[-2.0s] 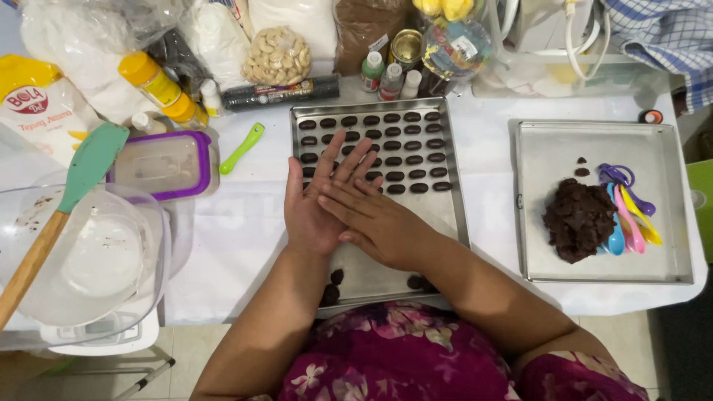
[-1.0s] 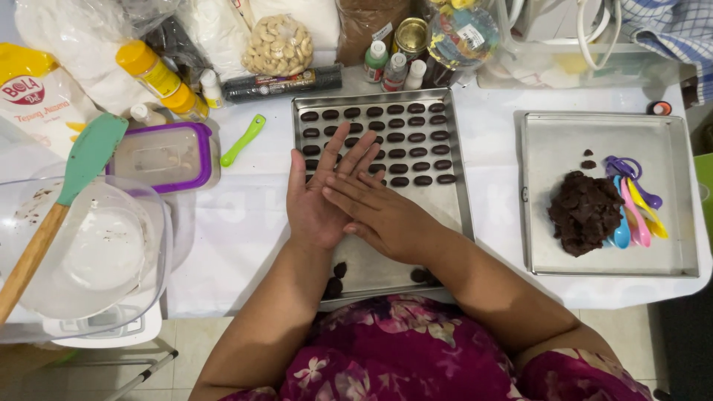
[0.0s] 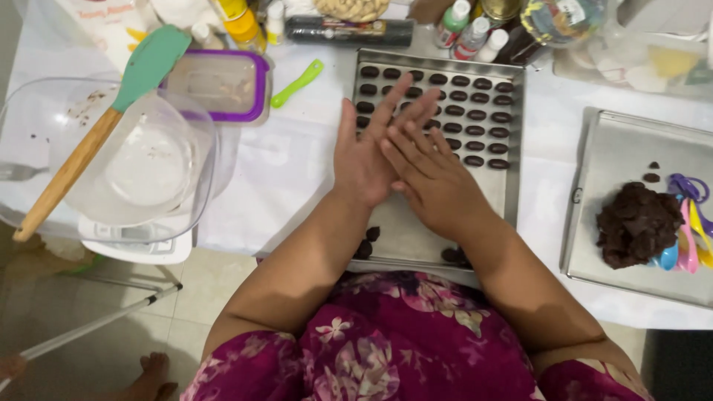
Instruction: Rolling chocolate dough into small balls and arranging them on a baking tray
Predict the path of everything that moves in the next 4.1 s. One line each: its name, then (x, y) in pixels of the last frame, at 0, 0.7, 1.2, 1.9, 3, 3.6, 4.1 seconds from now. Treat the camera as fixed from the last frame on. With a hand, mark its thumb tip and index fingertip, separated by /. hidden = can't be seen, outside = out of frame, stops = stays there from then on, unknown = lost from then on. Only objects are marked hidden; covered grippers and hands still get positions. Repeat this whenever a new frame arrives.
small chocolate dough piece: hidden hidden hidden (377, 157) (402, 162) stops
small chocolate dough piece: (372, 233) (372, 233) (372, 233) (372, 233) (372, 233) (372, 233) (386, 217)
left hand: (341, 102)/(405, 76) (340, 92)/(410, 75) (349, 91)/(410, 72) (337, 94)/(402, 68) (303, 99)/(349, 63) (292, 95)/(333, 57) (307, 92)/(351, 61)
right hand: (392, 185)/(380, 147) (377, 213)/(359, 177) (387, 190)/(374, 149) (379, 168)/(374, 140) (405, 170)/(397, 159) (385, 212)/(367, 203) (386, 225)/(376, 215)

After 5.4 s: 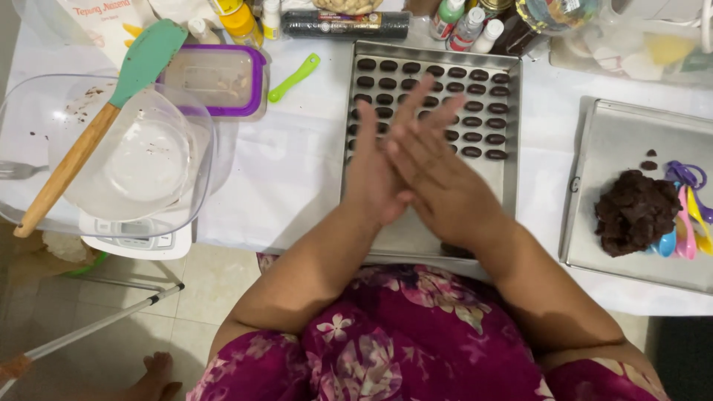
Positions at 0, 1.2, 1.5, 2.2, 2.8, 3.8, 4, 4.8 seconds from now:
small chocolate dough piece: hidden hidden hidden hidden (396, 165) (389, 181) (390, 180) (396, 180)
left hand: (356, 102)/(432, 78) (335, 94)/(404, 58) (322, 94)/(389, 55) (322, 93)/(385, 53) (340, 98)/(404, 60) (357, 97)/(434, 68) (357, 99)/(433, 67) (344, 97)/(422, 63)
right hand: (399, 191)/(392, 149) (390, 239)/(374, 191) (397, 230)/(385, 182) (399, 232)/(387, 180) (412, 200)/(404, 157) (398, 251)/(385, 209) (400, 252)/(388, 203) (431, 183)/(422, 146)

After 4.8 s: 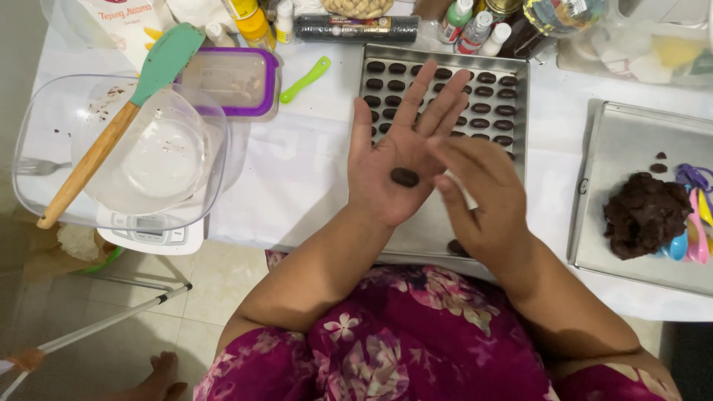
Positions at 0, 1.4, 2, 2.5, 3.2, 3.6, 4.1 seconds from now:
small chocolate dough piece: (404, 177) (432, 162) stops
left hand: (356, 96)/(432, 64) (303, 100)/(354, 47) (304, 98)/(351, 50) (307, 96)/(355, 48) (311, 95)/(359, 48) (309, 95)/(356, 50) (306, 96)/(352, 49)
right hand: (440, 178)/(431, 143) (432, 167)/(429, 157) (415, 166)/(412, 154) (437, 145)/(430, 137) (448, 148)/(441, 138) (437, 149)/(428, 141) (455, 125)/(439, 118)

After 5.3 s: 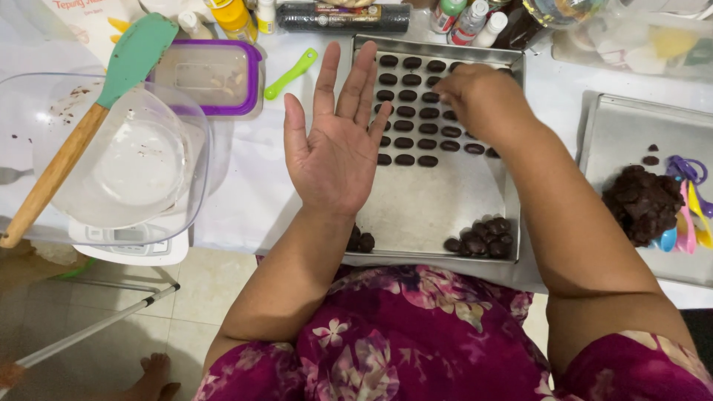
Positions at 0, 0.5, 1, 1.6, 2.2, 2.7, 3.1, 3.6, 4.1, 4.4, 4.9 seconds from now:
left hand: (288, 99)/(334, 47) (290, 97)/(334, 47) (286, 95)/(329, 47) (284, 95)/(327, 44) (269, 95)/(310, 43) (268, 97)/(309, 45) (274, 97)/(315, 46) (273, 98)/(315, 48) (277, 98)/(321, 45) (285, 97)/(328, 46) (286, 98)/(326, 47)
right hand: (444, 96)/(433, 88) (433, 99)/(423, 93) (443, 82)/(432, 76) (419, 80)/(412, 68) (396, 81)/(391, 69) (411, 58)/(405, 64) (414, 74)/(410, 70) (417, 64)/(424, 67) (451, 56)/(438, 52) (449, 129)/(430, 122) (460, 249)/(432, 237)

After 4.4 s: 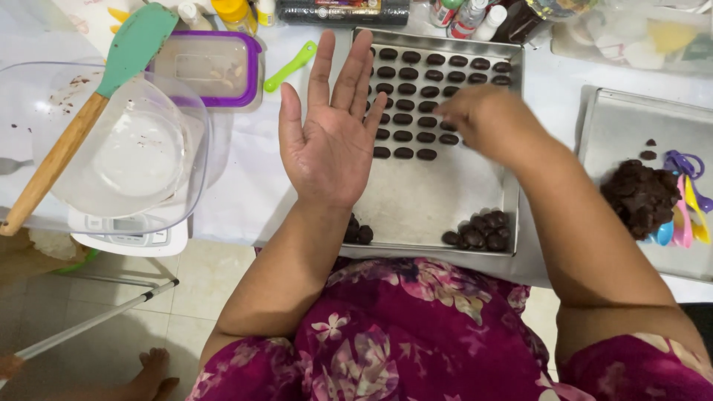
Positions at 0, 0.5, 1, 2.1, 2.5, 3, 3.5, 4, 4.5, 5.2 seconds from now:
bunch of chocolate dough lumps: (358, 232) (358, 232) (358, 232) (357, 227) (382, 222) (426, 219) (419, 228) stops
left hand: (285, 85)/(328, 35) (286, 87)/(326, 36) (278, 88)/(310, 42) (310, 103)/(326, 73) (313, 104)/(326, 73) (316, 107)/(330, 74) (315, 107)/(330, 75) (310, 104)/(329, 75) (312, 105)/(332, 76) (324, 99)/(412, 50)
right hand: (448, 122)/(430, 115) (459, 242)/(431, 231) (371, 239)/(358, 201) (345, 241)/(347, 214) (376, 233)/(371, 211) (419, 225)/(418, 211) (436, 220)/(426, 191) (370, 226)/(349, 219) (418, 187)/(416, 159) (419, 207)/(406, 158)

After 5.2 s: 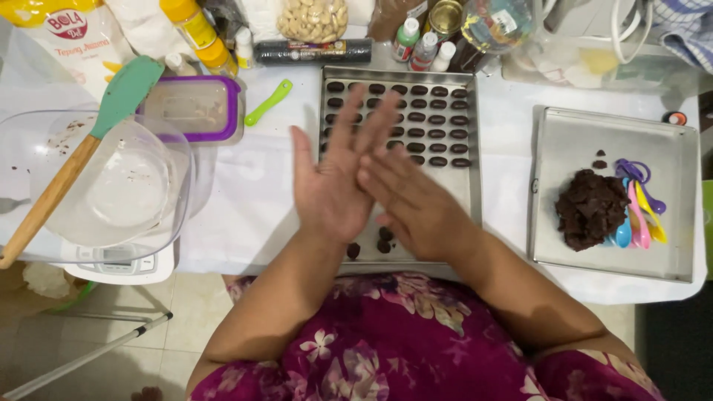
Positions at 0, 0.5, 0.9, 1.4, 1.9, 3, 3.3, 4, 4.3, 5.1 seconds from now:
small chocolate dough piece: hidden hidden hidden (364, 183) hidden hidden hidden (354, 201) (356, 196) (359, 184)
left hand: (287, 129)/(358, 85) (331, 137)/(395, 104) (339, 130)/(409, 103) (300, 118)/(368, 75) (336, 123)/(410, 101) (312, 120)/(384, 89) (293, 116)/(360, 80) (313, 114)/(390, 90) (319, 116)/(395, 91) (310, 118)/(379, 89)
right hand: (378, 219)/(363, 177) (356, 268)/(345, 233) (367, 237)/(352, 202) (387, 231)/(376, 186) (370, 206)/(357, 172) (362, 247)/(344, 206) (373, 237)/(356, 186) (368, 253)/(351, 214) (373, 232)/(358, 211) (404, 188)/(395, 145)

